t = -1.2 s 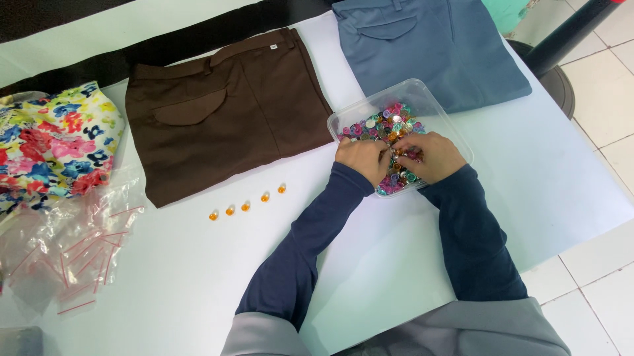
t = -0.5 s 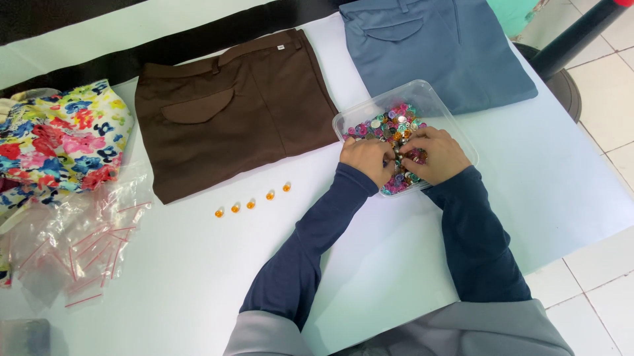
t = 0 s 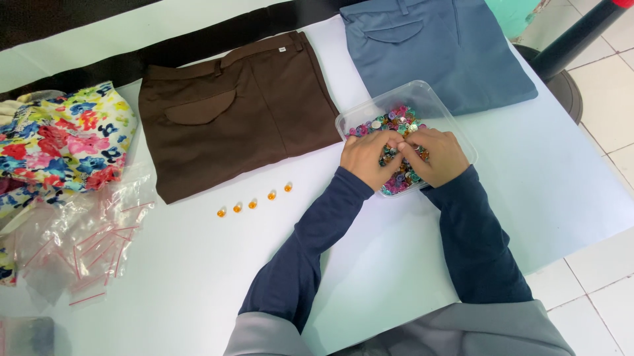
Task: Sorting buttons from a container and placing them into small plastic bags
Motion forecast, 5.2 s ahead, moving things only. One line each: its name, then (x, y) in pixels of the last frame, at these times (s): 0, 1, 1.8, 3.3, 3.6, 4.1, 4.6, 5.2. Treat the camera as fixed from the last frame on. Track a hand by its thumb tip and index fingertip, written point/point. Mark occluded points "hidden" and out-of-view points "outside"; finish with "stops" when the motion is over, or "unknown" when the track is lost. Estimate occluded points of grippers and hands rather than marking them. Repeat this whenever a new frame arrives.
orange button: hidden hidden hidden hidden hidden (347, 180) (238, 235) (257, 220)
left hand: (399, 156)/(399, 141) (277, 228)/(269, 226) (268, 227)/(260, 223) (386, 161)/(382, 167) (387, 159)/(388, 140) (350, 183)/(349, 176) (239, 239)/(238, 234) (256, 225)/(257, 219)
right hand: (401, 146)/(408, 152) (299, 228)/(293, 221) (283, 218)/(277, 212) (395, 161)/(392, 147) (389, 158)/(391, 134) (354, 170)/(353, 162) (302, 219)/(294, 202) (267, 220)/(267, 213)

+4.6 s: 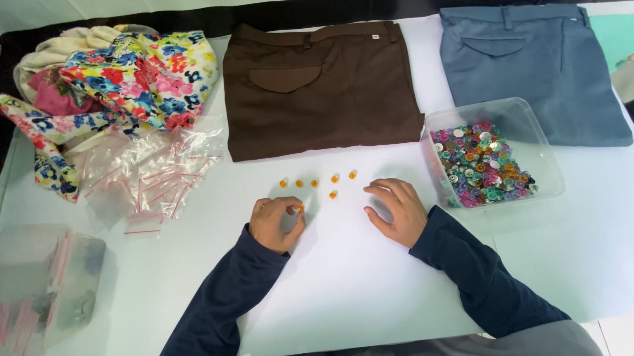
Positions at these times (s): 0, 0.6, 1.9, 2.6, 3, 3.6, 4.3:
orange button: (333, 195) (331, 196) (322, 207) (332, 202) (324, 199) stops
orange button: (299, 208) (317, 198) (315, 199) (315, 199) (315, 200) (314, 198) hidden
left hand: (299, 212)/(300, 206) (314, 202)/(317, 197) (313, 202)/(319, 190) (316, 203)/(315, 199) (313, 204)/(313, 199) (317, 205)/(317, 192) (327, 203)/(322, 194)
right hand: (366, 208)/(364, 189) (329, 199)/(331, 193) (326, 206)/(329, 196) (333, 202)/(337, 201) (335, 199)/(337, 197) (342, 186)/(339, 177) (332, 184)/(334, 177)

